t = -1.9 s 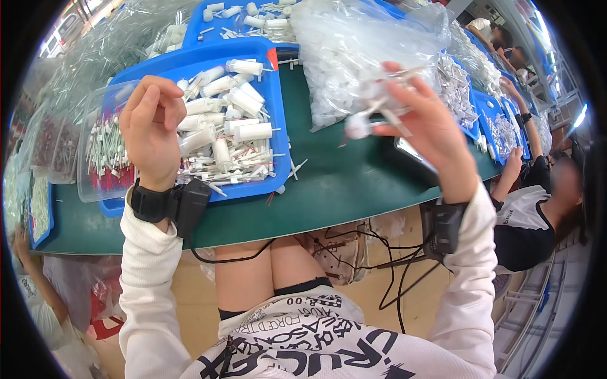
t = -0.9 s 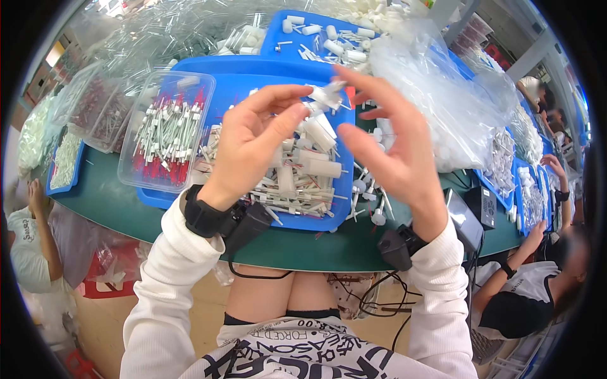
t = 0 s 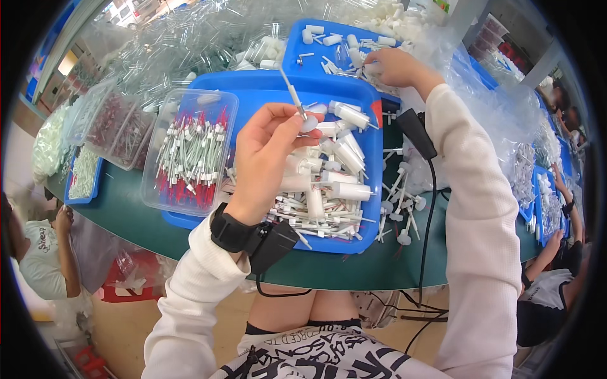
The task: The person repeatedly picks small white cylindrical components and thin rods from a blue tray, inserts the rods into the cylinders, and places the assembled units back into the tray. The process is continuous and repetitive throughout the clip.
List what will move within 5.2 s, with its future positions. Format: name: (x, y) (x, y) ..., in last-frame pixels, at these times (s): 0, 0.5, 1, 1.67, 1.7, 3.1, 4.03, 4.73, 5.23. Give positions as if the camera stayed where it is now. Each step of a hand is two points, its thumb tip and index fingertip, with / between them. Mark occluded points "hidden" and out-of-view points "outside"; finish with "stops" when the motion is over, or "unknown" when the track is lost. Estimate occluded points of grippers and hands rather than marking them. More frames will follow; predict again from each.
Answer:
thin white rod with round cap and red wires: (303, 114) (319, 110) (318, 103) (339, 140) (339, 140) (359, 159) (366, 173) (327, 135) (324, 145)
white cylinder: (372, 69) (358, 61) (390, 54) (397, 142) (397, 142) (402, 166) (395, 176) (351, 130) (348, 143)
clear plastic tube: hidden hidden hidden (373, 127) (373, 128) (377, 135) (368, 135) (401, 127) (393, 141)
left hand: (298, 118)/(305, 114) (310, 115)/(314, 110) (312, 125)/(309, 108) (325, 154)/(335, 134) (326, 154)/(336, 134) (349, 170)/(357, 146) (353, 186)/(367, 159) (333, 144)/(335, 118) (340, 151)/(336, 133)
right hand: (381, 73)/(369, 62) (356, 75)/(352, 57) (395, 63)/(395, 52) (393, 150)/(389, 126) (392, 151)/(388, 127) (398, 156)/(389, 135) (375, 160)/(381, 129) (410, 147)/(408, 121) (393, 158)/(392, 129)

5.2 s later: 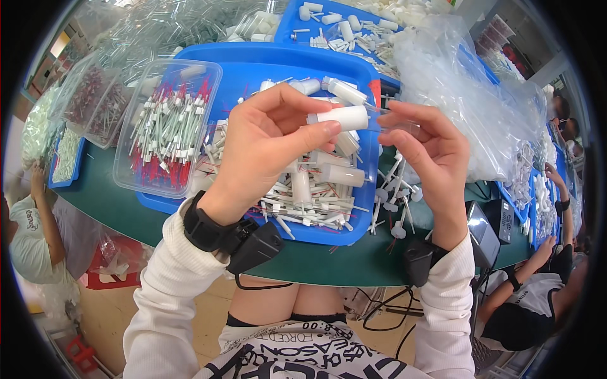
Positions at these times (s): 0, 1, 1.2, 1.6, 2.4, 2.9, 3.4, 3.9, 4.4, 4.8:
thin white rod with round cap and red wires: (315, 119) (300, 129) (299, 131) (315, 120) (344, 134) (351, 141) (343, 149) (346, 150) (343, 160) (350, 149)
white cylinder: (342, 118) (328, 133) (327, 137) (342, 126) (366, 143) (376, 143) (369, 155) (373, 154) (370, 166) (377, 155)
clear plastic tube: (394, 121) (370, 136) (358, 142) (375, 137) (368, 143) (379, 143) (370, 154) (374, 154) (372, 166) (379, 156)
left hand: (333, 127)/(329, 108) (314, 133)/(317, 120) (313, 134)/(316, 123) (324, 133)/(329, 110) (327, 144)/(338, 121) (334, 156)/(342, 129) (317, 151)/(334, 137) (324, 162)/(334, 145) (325, 173)/(333, 153) (332, 163)/(340, 129)
right hand: (392, 140)/(393, 108) (378, 157)/(382, 126) (375, 162)/(375, 134) (371, 151)/(372, 122) (364, 158)/(367, 134) (376, 148)/(378, 134) (357, 167)/(363, 140) (360, 167)/(372, 135) (358, 178)/(370, 145) (362, 174)/(366, 136)

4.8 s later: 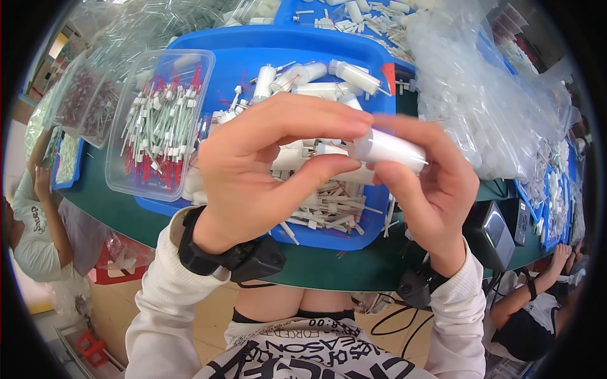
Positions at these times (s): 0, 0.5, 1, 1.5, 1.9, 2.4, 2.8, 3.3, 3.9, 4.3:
thin white rod with round cap and red wires: (361, 144) (356, 157) (356, 146) (359, 146) (359, 144) (361, 134) (396, 141) (399, 155) (403, 154) (396, 148)
white cylinder: (395, 153) (390, 161) (394, 154) (393, 155) (393, 151) (377, 147) (400, 165) (400, 182) (404, 176) (391, 167)
clear plastic tube: (396, 153) (392, 161) (396, 155) (395, 156) (395, 152) (378, 148) (401, 167) (400, 184) (404, 178) (391, 169)
left hand: (340, 161)/(349, 121) (333, 171)/(350, 136) (342, 166)/(349, 123) (338, 160)/(356, 130) (336, 152)/(343, 135) (345, 154)/(347, 117) (362, 177)/(379, 127) (367, 180)/(388, 139) (377, 194)/(387, 126) (372, 195)/(384, 133)
right hand: (376, 175)/(381, 128) (369, 172)/(381, 135) (372, 171)/(387, 126) (371, 169)/(388, 129) (379, 169)/(380, 126) (379, 163)/(367, 153) (413, 135)/(381, 182) (422, 136)/(377, 190) (419, 138)/(386, 193) (426, 120)/(359, 178)

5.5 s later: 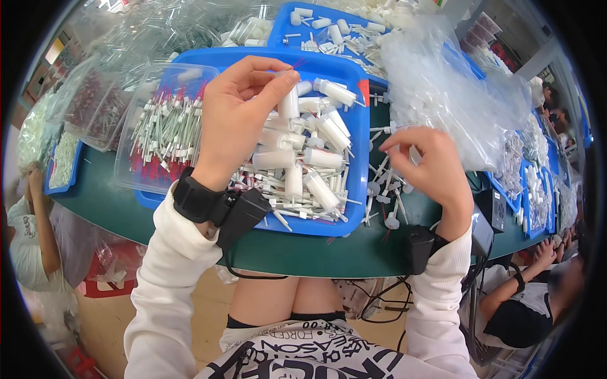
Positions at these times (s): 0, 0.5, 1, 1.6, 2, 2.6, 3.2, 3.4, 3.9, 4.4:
white cylinder: (288, 99) (258, 97) stops
clear plastic tube: (288, 100) (258, 97) stops
thin white rod with round cap and red wires: hidden (409, 108) (309, 77) (250, 56) (278, 70) (328, 116) (340, 134) (347, 147) (343, 141) (345, 153)
white cylinder: hidden hidden hidden (319, 19) (383, 63) (374, 140) (377, 144) (382, 152) (373, 142) (370, 152)
left hand: (290, 79)/(290, 72) (252, 62)/(253, 39) (301, 93)/(300, 78) (253, 71)/(245, 61) (275, 84)/(265, 53) (317, 132)/(319, 98) (325, 151)/(337, 128) (325, 161)/(337, 145) (333, 150)/(345, 135) (342, 168)/(351, 149)
right hand: (400, 154)/(393, 151) (409, 121)/(402, 110) (350, 20)/(354, 22) (326, 28)/(334, 20) (376, 69)/(380, 56) (364, 147)/(369, 129) (373, 144)/(379, 132) (376, 141)/(381, 134) (359, 147)/(369, 132) (357, 159)/(366, 150)

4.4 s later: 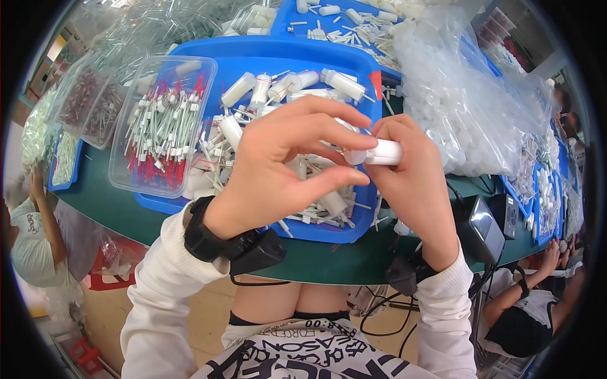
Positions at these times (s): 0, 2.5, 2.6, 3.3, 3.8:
thin white rod with round cap and red wires: (356, 153) (318, 81) (319, 81) (335, 127) (296, 96)
white cylinder: (383, 153) (362, 75) (363, 76) (363, 133) (328, 94)
clear plastic tube: hidden hidden hidden (374, 136) (331, 158)
left hand: (352, 171)/(362, 151) (323, 101)/(321, 61) (327, 101)/(326, 61) (332, 138)/(340, 108) (319, 114)/(312, 76)
right hand: (368, 159)/(378, 150) (507, 309)/(532, 285) (504, 299)/(529, 274) (369, 145)/(367, 119) (347, 167)/(363, 153)

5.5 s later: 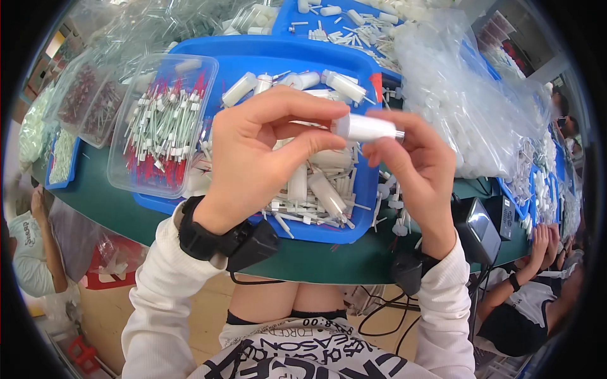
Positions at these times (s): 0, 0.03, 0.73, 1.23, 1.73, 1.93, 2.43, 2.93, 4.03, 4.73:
thin white rod with round cap and red wires: (341, 126) (341, 127) (348, 146) (347, 154) (345, 155) (346, 159) (347, 157) (356, 153) (355, 154) (429, 147)
white cylinder: (371, 129) (370, 130) (376, 150) (376, 159) (374, 161) (372, 164) (376, 161) (383, 158) (375, 158) (423, 159)
clear plastic tube: (376, 130) (374, 131) (379, 150) (378, 160) (375, 161) (374, 164) (378, 161) (385, 158) (377, 158) (422, 161)
left hand: (329, 138)/(343, 110) (328, 139)/(342, 111) (328, 156)/(346, 134) (323, 156)/(345, 133) (327, 168)/(334, 145) (326, 172)/(335, 151) (328, 172)/(340, 147) (336, 172)/(350, 138) (344, 172)/(352, 105) (343, 156)/(350, 116)
right hand: (373, 152)/(373, 126) (373, 152)/(373, 125) (364, 163)/(364, 140) (360, 170)/(370, 140) (371, 163)/(375, 137) (375, 163)/(375, 141) (372, 168)/(374, 139) (362, 173)/(371, 139) (355, 173)/(361, 147) (440, 135)/(422, 184)

